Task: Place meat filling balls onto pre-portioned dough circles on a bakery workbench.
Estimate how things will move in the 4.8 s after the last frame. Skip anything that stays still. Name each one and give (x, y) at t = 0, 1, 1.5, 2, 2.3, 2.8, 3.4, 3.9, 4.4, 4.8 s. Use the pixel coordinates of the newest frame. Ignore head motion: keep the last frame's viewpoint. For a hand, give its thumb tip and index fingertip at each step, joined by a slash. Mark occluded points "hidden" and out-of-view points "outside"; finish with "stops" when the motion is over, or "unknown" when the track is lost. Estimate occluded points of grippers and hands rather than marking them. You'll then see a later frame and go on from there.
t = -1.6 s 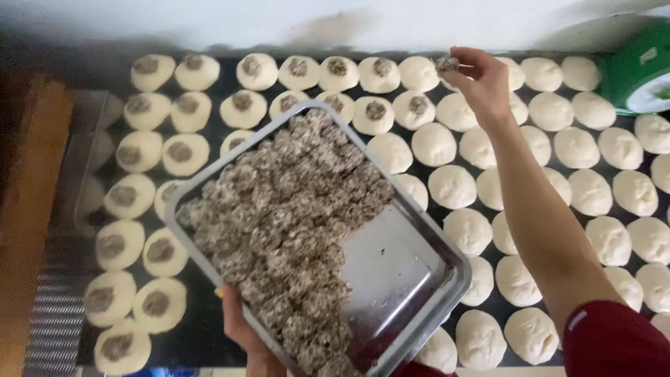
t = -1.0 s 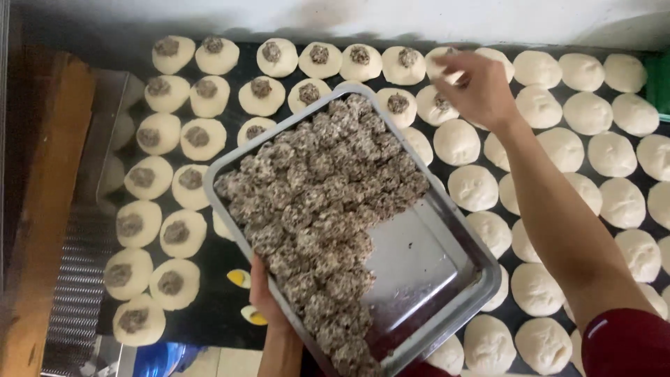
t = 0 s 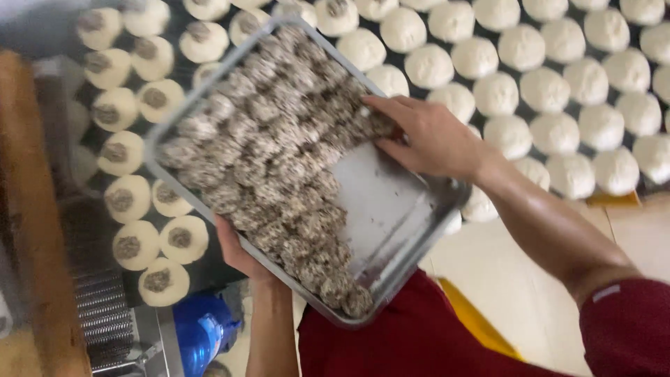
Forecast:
metal tray of meat filling balls: (309, 171) (307, 154) (321, 158) (291, 174) (290, 178) (320, 180) (298, 184) (304, 178) (312, 175) (313, 169)
meat filling ball: (379, 124) (437, 209) stops
meat filling ball: hidden hidden (397, 145) (470, 92) (441, 113) (458, 113) stops
meat filling ball: hidden hidden hidden hidden hidden (365, 151) (388, 74) (392, 84) stops
meat filling ball: hidden hidden hidden hidden hidden hidden hidden hidden (357, 146) (384, 48)
left hand: (216, 217)/(233, 184) (231, 215)/(225, 187) (237, 204)/(256, 164) (217, 230)/(228, 191) (215, 238)/(223, 196) (234, 225)/(253, 184) (219, 234)/(230, 196) (216, 222)/(238, 181) (225, 217)/(247, 180) (231, 215)/(241, 181)
right hand: (381, 143)/(368, 101) (467, 172)/(464, 148) (380, 160)/(380, 138) (456, 112)/(456, 87) (431, 132)/(425, 111) (365, 167)/(347, 143) (388, 88)/(384, 70) (331, 165)/(313, 148) (367, 154)/(357, 134) (387, 59)/(381, 42)

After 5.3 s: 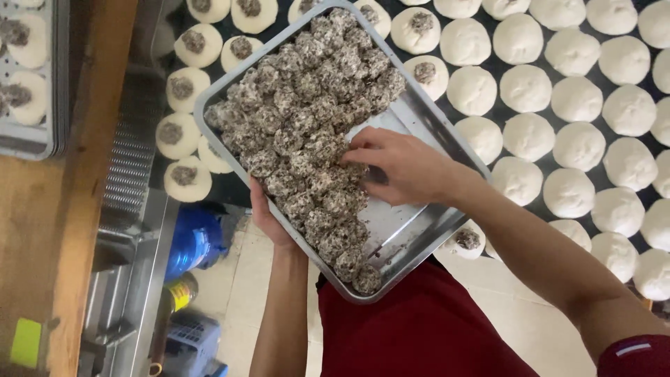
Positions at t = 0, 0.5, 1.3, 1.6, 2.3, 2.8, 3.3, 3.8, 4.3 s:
metal tray of meat filling balls: (341, 150) (325, 156) (336, 140) (328, 144) (323, 146) (320, 142) (350, 134) (337, 138) (363, 126)
meat filling ball: (356, 170) (479, 79) (464, 76) stops
meat filling ball: hidden hidden (347, 195) (341, 198) (505, 120) (473, 119) (474, 69) stops
meat filling ball: hidden hidden hidden hidden hidden hidden (365, 190) (513, 119) hidden
left hand: (252, 178)/(282, 143) (239, 188)/(263, 152) (251, 173)/(280, 140) (254, 176)/(278, 142) (243, 182)/(263, 145) (239, 184)/(248, 151) (260, 161)/(292, 129) (255, 173)/(274, 136) (270, 156)/(293, 121)
right hand: (366, 186)/(342, 164) (474, 91)/(479, 65) (356, 215)/(335, 192) (348, 220)/(329, 201) (506, 132)/(514, 105) (477, 126)/(480, 112) (378, 208)/(352, 186) (506, 134)/(514, 103) (505, 135)/(508, 115)

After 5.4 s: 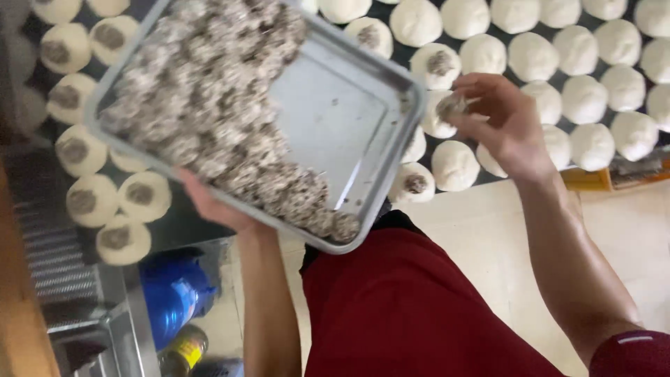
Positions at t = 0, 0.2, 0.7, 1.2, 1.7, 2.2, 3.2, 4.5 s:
metal tray of meat filling balls: (256, 99) (252, 101) (279, 104) (268, 96) (267, 85) (297, 83) (283, 86) (290, 97)
meat filling ball: hidden hidden hidden (323, 181) (476, 126) (385, 167) (459, 132) (459, 154)
left hand: (190, 178)/(188, 137) (184, 178)/(186, 131) (207, 163)/(207, 125) (205, 158)/(217, 117) (205, 165)/(209, 126) (218, 141)/(230, 103) (210, 147)/(226, 112) (207, 136)/(224, 99)
right hand: (448, 127)/(450, 97) (453, 110)/(459, 95) (447, 101)/(451, 90) (315, 197)/(316, 168) (477, 136)/(479, 111) (384, 181)/(380, 158) (451, 145)/(462, 112) (358, 199)/(339, 183)

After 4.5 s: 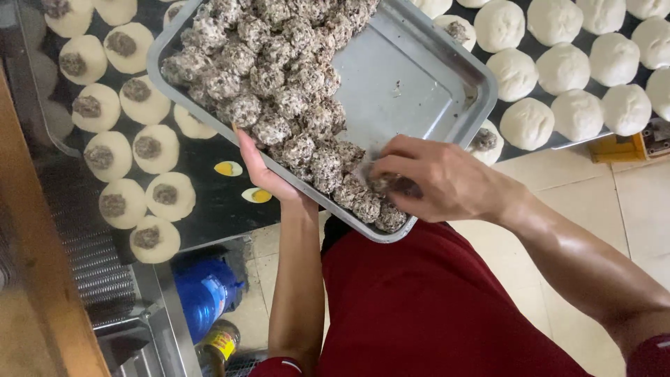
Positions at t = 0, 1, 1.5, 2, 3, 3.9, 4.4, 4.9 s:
metal tray of meat filling balls: (321, 89) (335, 85) (372, 76) (319, 90) (300, 73) (309, 69) (338, 65) (323, 69)
meat filling ball: (381, 179) (565, 75) (543, 68) stops
meat filling ball: hidden hidden (391, 147) (517, 35) (520, 16) stops
meat filling ball: (390, 217) (402, 225) (422, 212) (397, 221) (399, 192) (535, 116) (544, 129) (544, 129)
meat filling ball: hidden hidden hidden hidden hidden hidden (400, 176) (576, 78)
left hand: (239, 133)/(254, 93) (261, 156)/(268, 116) (276, 123)/(304, 83) (260, 154)/(256, 125) (230, 146)/(244, 100) (244, 144)/(255, 105) (257, 124)/(268, 82) (256, 137)/(271, 103)
right hand: (396, 193)/(375, 177) (567, 82)/(581, 54) (394, 167)/(381, 132) (513, 49)/(521, 24) (395, 214)/(391, 181) (531, 125)/(541, 98) (393, 199)/(386, 169) (560, 100)/(564, 76)

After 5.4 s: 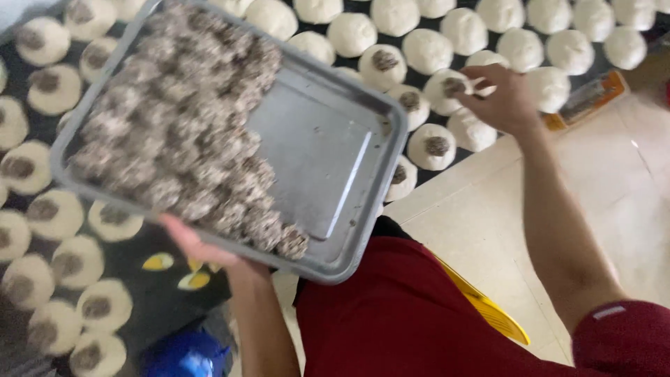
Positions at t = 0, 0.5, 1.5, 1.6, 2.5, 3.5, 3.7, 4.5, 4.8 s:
metal tray of meat filling balls: (230, 136) (244, 137) (262, 122) (260, 130) (247, 156) (255, 144) (244, 145) (234, 173) (246, 166)
meat filling ball: (453, 88) (434, 111) stops
meat filling ball: (292, 242) (295, 234) (480, 122) hidden hidden (479, 148) stops
meat filling ball: hidden hidden hidden hidden (407, 56) (413, 18) stops
meat filling ball: hidden hidden hidden hidden hidden (269, 241) (275, 240) (380, 30) (377, 31)
left hand: (234, 241)/(195, 217) (176, 207)/(189, 161) (187, 203)/(196, 166) (186, 201)/(203, 157) (227, 237)/(199, 216) (186, 218)/(193, 173) (191, 231)/(192, 186) (160, 251)/(174, 196) (174, 238)/(185, 195)
right hand: (456, 98)/(465, 77) (301, 246)/(292, 213) (473, 126)/(486, 100) (433, 135)/(433, 111) (408, 71)/(407, 46) (299, 235)/(283, 219) (287, 246)/(272, 224) (379, 33)/(380, 16) (339, 66)/(331, 45)

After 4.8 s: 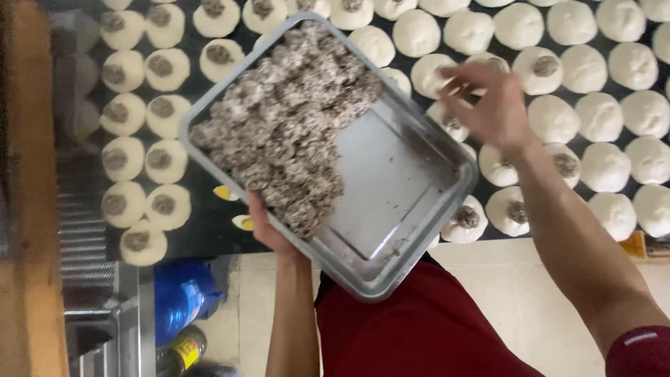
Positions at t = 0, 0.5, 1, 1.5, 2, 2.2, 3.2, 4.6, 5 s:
metal tray of meat filling balls: (328, 155) (334, 154) (329, 155) (326, 147) (329, 147) (321, 151) (308, 146) (319, 152) (280, 170)
meat filling ball: hidden hidden hidden (327, 194) (352, 209) (368, 184) (421, 80) (421, 80) hidden
meat filling ball: hidden hidden hidden hidden hidden hidden hidden (353, 197) (375, 77)
left hand: (250, 195)/(270, 162) (267, 187)/(285, 154) (256, 190)/(271, 156) (248, 189)/(264, 156) (246, 190)/(260, 155) (234, 201)/(248, 171) (233, 191)/(250, 157) (240, 188)/(257, 155) (205, 211)/(221, 176)
right hand: (445, 94)/(445, 73) (342, 165)/(323, 141) (362, 164)/(348, 138) (337, 212)/(331, 181) (362, 219)/(355, 191) (386, 198)/(375, 175) (374, 154)/(363, 132) (350, 210)/(321, 180) (370, 97)/(367, 73)

